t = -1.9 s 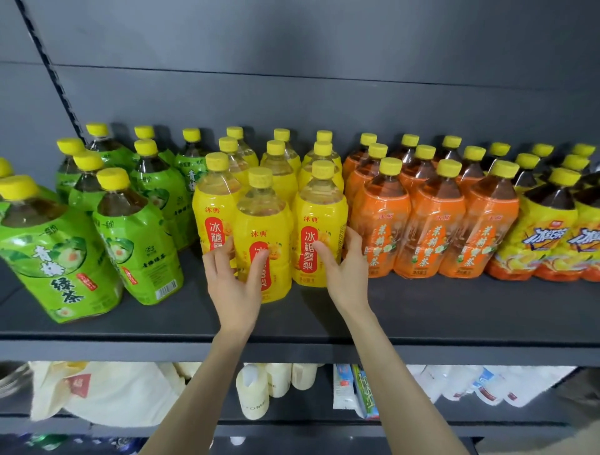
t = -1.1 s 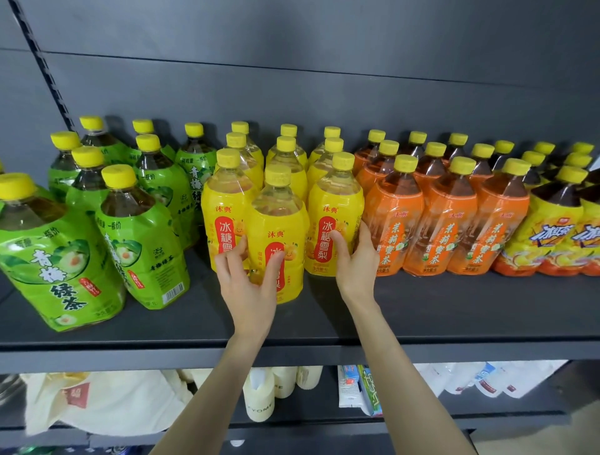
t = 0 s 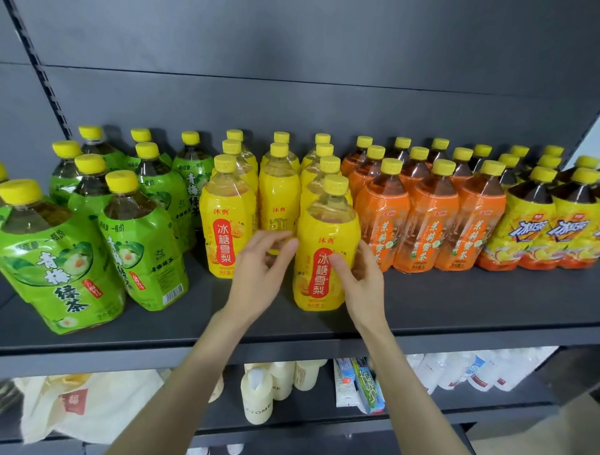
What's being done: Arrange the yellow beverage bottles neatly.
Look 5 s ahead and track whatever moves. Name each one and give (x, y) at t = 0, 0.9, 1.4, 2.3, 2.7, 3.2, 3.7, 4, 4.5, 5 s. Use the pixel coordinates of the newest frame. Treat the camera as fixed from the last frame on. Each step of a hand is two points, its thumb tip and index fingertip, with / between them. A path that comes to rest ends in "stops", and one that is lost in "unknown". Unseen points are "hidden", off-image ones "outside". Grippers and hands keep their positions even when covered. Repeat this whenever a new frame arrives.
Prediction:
yellow pear drink bottle: (326, 250) (332, 247) (334, 247) (303, 249) (288, 240) (284, 227) (283, 219) stops
yellow pear drink bottle: (319, 188) (319, 188) (319, 188) (319, 188) (319, 188) (333, 214) (334, 215) (333, 217) (331, 213) (330, 214)
yellow pear drink bottle: (278, 192) (280, 204) (280, 202) (274, 170) stops
left hand: (294, 240)/(294, 229) (294, 159)/(279, 149) (283, 177)/(287, 139) (280, 214)/(270, 204) (298, 256)/(255, 210) (290, 252)/(261, 207) (286, 249)/(262, 214) (264, 243)/(194, 223) (247, 239)/(200, 224) (250, 234)/(212, 220)
right hand: (332, 254)/(341, 235) (336, 252)/(351, 233) (337, 253)/(351, 233) (305, 253)/(323, 238) (335, 222)/(350, 195) (331, 227)/(341, 182) (329, 231)/(343, 189) (304, 257)/(355, 228) (294, 244)/(358, 226) (293, 245)/(359, 222)

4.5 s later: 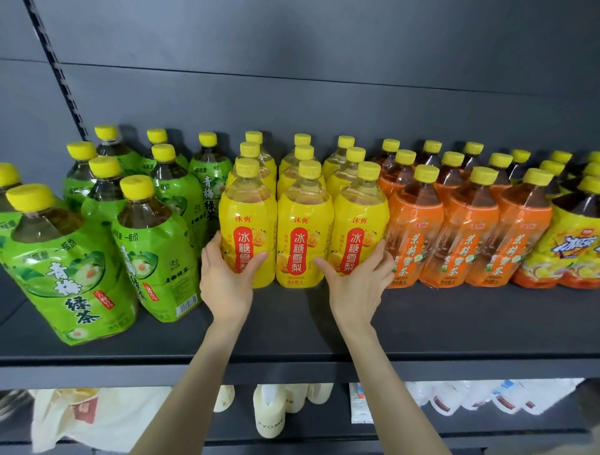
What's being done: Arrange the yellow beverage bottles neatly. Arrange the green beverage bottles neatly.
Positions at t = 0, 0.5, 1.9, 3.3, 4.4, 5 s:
green plum tea bottle: (68, 272) (68, 272) (68, 272) (70, 270) (114, 266) (119, 267)
green plum tea bottle: (157, 254) (157, 254) (157, 254) (183, 241) (140, 232) (140, 232)
green plum tea bottle: (9, 206) (9, 206) (9, 206) (9, 206) (10, 233) (24, 237)
left hand: (266, 249)/(216, 231) (269, 244)/(229, 227) (214, 297)/(216, 296) (39, 275)/(29, 236) (30, 240)/(14, 225) (32, 245)/(40, 223)
right hand: (315, 256)/(384, 238) (315, 257)/(386, 234) (309, 286)/(308, 280) (162, 242)/(223, 224) (69, 269)/(136, 253) (70, 268)/(140, 255)

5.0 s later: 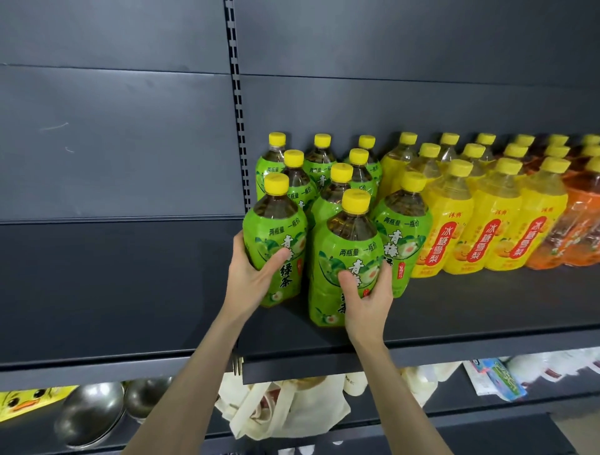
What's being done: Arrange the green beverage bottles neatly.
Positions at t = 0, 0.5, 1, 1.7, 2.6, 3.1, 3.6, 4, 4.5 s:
green plum tea bottle: (345, 265) (360, 262) stops
green plum tea bottle: (276, 242) (283, 242) (282, 244) (192, 245) (196, 239) (202, 238) (273, 236) (278, 232) (281, 224)
green plum tea bottle: (299, 188) (299, 188) (299, 188) (287, 201) (279, 202) (279, 200) (277, 171) stops
left hand: (287, 249)/(260, 229) (289, 252)/(269, 230) (293, 253)/(268, 230) (201, 243)/(180, 230) (201, 249)/(182, 227) (204, 249)/(189, 227) (267, 236)/(256, 224) (255, 230)/(255, 215) (259, 222)/(261, 213)
right hand: (340, 267)/(361, 253) (354, 264)/(378, 255) (354, 260)/(391, 250) (278, 208)/(302, 174) (262, 211)/(304, 206) (272, 212)/(308, 207) (293, 240)/(290, 229) (295, 245)/(302, 231) (297, 238)/(306, 226)

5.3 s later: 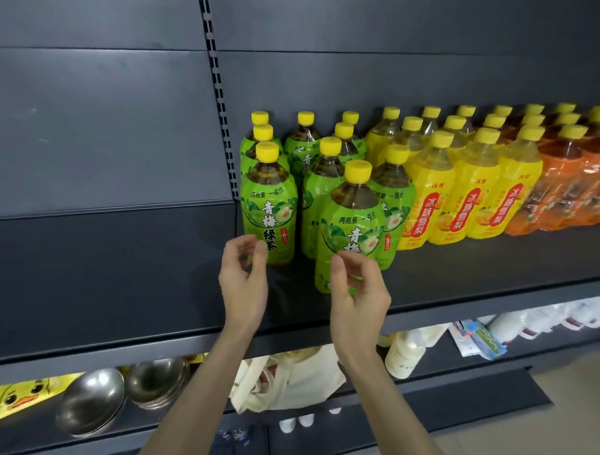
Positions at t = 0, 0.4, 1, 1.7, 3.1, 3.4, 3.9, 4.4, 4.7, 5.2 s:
green plum tea bottle: (350, 230) (350, 233) (332, 237) (329, 237) (415, 247) (416, 246) (412, 247) stops
green plum tea bottle: (391, 205) (391, 205) (392, 211) (390, 212) (414, 185) stops
green plum tea bottle: (322, 188) (322, 188) (322, 188) (322, 188) (341, 209) (341, 206) (344, 202) (344, 202) (344, 202) (345, 194)
green plum tea bottle: (348, 150) (348, 150) (348, 150) (348, 150) (348, 150) (348, 150) (348, 150) (361, 156) (368, 155) (368, 155)
left hand: (260, 243)/(256, 235) (342, 238)/(325, 224) (350, 250)/(297, 235) (335, 249)/(309, 234) (353, 191)/(317, 139) (342, 193)/(325, 140) (366, 138)/(343, 121) (382, 137)/(366, 126) (363, 152)/(335, 126) (338, 174)/(319, 134)
right hand: (337, 257)/(335, 252) (369, 244)/(374, 223) (383, 228)/(414, 203) (389, 230)/(411, 207) (424, 258)/(427, 226) (424, 257)/(429, 227) (419, 253)/(419, 228) (422, 249)/(420, 226) (419, 249)/(418, 227) (416, 252)/(417, 229)

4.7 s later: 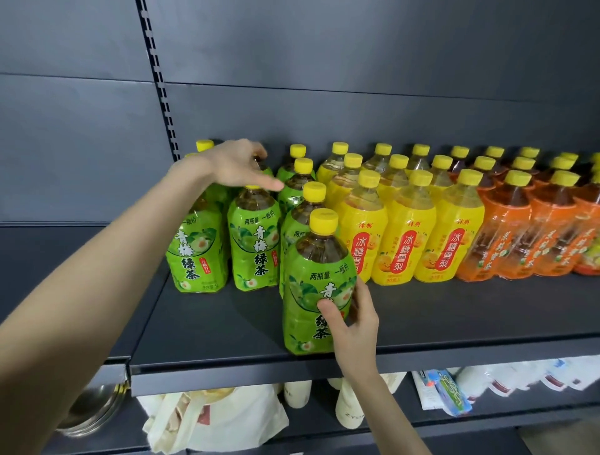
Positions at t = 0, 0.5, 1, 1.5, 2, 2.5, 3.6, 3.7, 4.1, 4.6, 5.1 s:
green plum tea bottle: (319, 288) (318, 288) (318, 287) (272, 285) (254, 272) (252, 254) (252, 235) stops
green plum tea bottle: (300, 223) (300, 223) (300, 223) (300, 223) (309, 247) (308, 241) (306, 234) stops
green plum tea bottle: (196, 242) (196, 242) (196, 242) (196, 242) (196, 242) (196, 242) (196, 242) (196, 242) (182, 245) (189, 238) (190, 236)
green plum tea bottle: (254, 236) (255, 227) (253, 213) (254, 175) stops
left hand: (283, 186)/(267, 158) (263, 206)/(251, 166) (258, 192)/(251, 154) (250, 283)/(238, 252) (260, 285)/(222, 255) (259, 280)/(216, 258) (258, 268)/(223, 250) (255, 267)/(221, 248) (233, 261)/(160, 236) (228, 262)/(173, 237) (250, 264)/(161, 240)
right hand: (318, 292)/(338, 267) (317, 296)/(337, 269) (320, 296)/(336, 271) (275, 294)/(292, 274) (298, 277)/(335, 250) (314, 273)/(335, 251) (300, 269)/(324, 250) (301, 270)/(327, 249) (298, 274)/(332, 233) (295, 277)/(330, 236) (297, 278)/(330, 236)

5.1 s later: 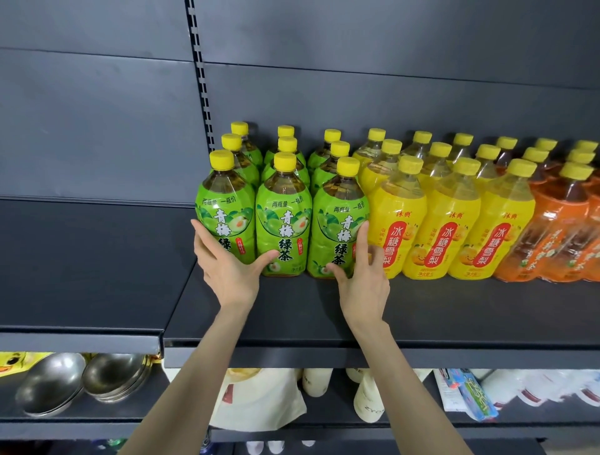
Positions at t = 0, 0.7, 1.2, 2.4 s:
left hand: (281, 248)/(196, 218) (340, 255)/(317, 232) (402, 259)/(394, 203) (434, 253)/(453, 199)
right hand: (326, 266)/(364, 224) (411, 251)/(426, 241) (437, 249)/(473, 196) (482, 241)/(505, 203)

